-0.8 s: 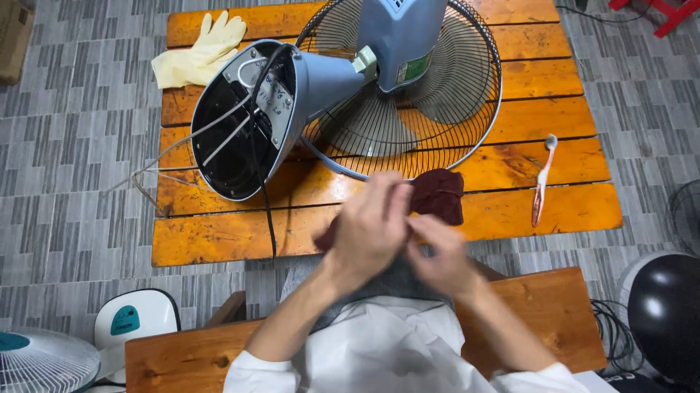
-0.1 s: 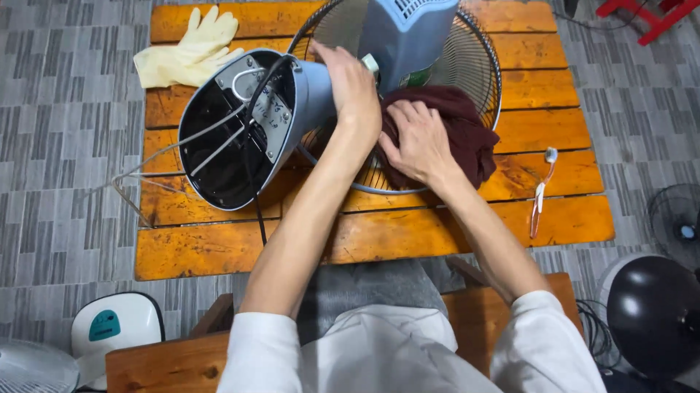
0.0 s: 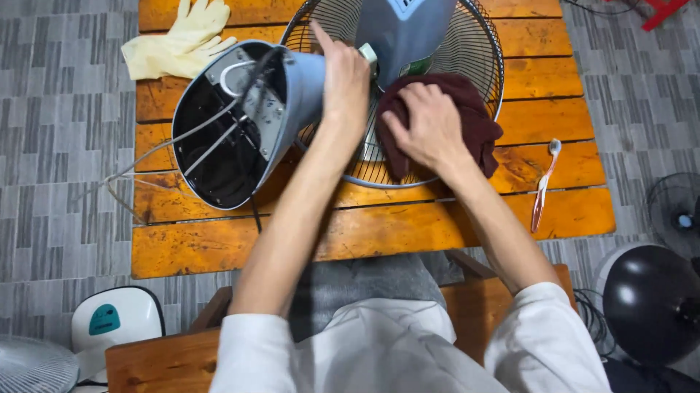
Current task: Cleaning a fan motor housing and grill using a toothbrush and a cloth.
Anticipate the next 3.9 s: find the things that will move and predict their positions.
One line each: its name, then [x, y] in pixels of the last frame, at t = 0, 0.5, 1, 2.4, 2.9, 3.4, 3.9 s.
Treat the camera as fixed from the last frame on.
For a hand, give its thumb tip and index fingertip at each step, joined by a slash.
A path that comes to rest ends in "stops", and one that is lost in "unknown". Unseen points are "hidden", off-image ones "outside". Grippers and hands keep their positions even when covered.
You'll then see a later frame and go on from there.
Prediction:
blue electric fan with wire grill: [337, 81] [337, 89] [339, 89] [337, 96] [334, 95] [333, 95] [331, 83]
left hand: [355, 73]/[345, 72] [355, 78]/[341, 90] [361, 72]/[341, 75] [360, 76]/[336, 71] [357, 80]/[332, 76] [352, 73]/[336, 74] [365, 80]/[351, 69]
right hand: [386, 117]/[401, 100] [408, 102]/[413, 90] [395, 107]/[401, 97] [394, 102]/[400, 101] [397, 111]/[395, 101] [376, 119]/[376, 111] [357, 129]/[360, 106]

